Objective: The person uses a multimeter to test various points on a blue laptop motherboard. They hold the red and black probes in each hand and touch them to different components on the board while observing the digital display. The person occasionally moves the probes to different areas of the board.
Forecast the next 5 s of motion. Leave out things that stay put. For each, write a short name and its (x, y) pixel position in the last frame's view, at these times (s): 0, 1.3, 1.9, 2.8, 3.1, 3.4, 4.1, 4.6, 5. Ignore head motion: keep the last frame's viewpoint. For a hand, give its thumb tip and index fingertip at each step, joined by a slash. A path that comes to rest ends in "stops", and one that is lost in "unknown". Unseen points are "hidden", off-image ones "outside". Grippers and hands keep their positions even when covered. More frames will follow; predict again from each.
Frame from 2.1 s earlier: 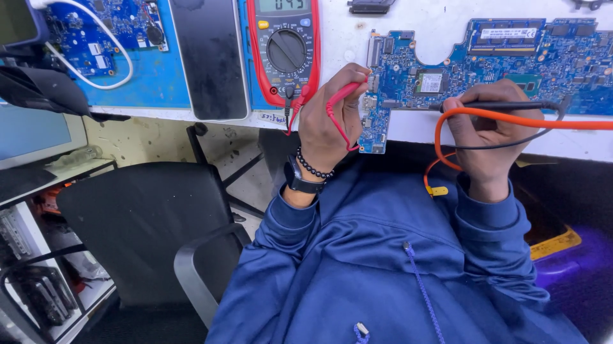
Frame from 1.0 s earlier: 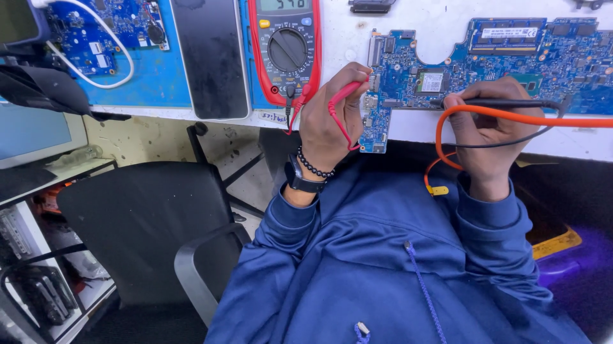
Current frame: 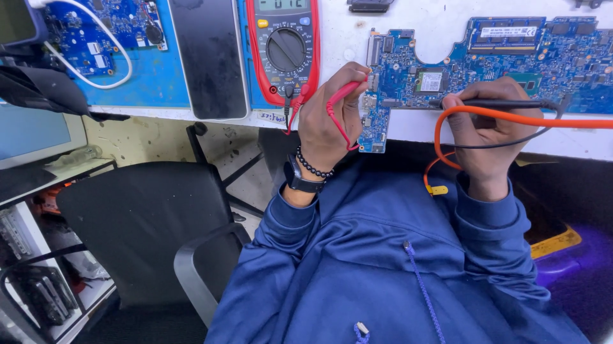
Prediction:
black multimeter probe: (488, 103) (490, 103) (491, 104) (494, 105) (506, 102) (505, 100) (500, 102) stops
right hand: (450, 92)/(459, 100) (453, 91)/(465, 98) (454, 93)/(465, 99) (456, 92)/(470, 98) (468, 89)/(482, 93) (467, 89)/(481, 94) (464, 88)/(477, 94) stops

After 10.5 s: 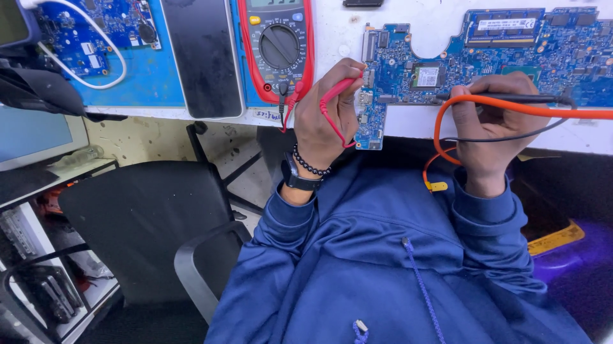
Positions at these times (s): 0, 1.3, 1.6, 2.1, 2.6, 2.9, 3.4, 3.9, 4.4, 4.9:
black multimeter probe: (496, 97) (495, 97) (495, 97) (492, 97) (493, 98) (493, 99) (515, 88) (521, 85) (525, 97) (523, 86)
right hand: (459, 82)/(473, 89) (457, 83)/(471, 89) (457, 83)/(471, 90) (454, 84)/(468, 90) (454, 84)/(468, 90) (455, 85)/(466, 92) (513, 98)/(525, 86) (483, 84)/(488, 80) (485, 91)/(507, 83) (484, 84)/(503, 82)

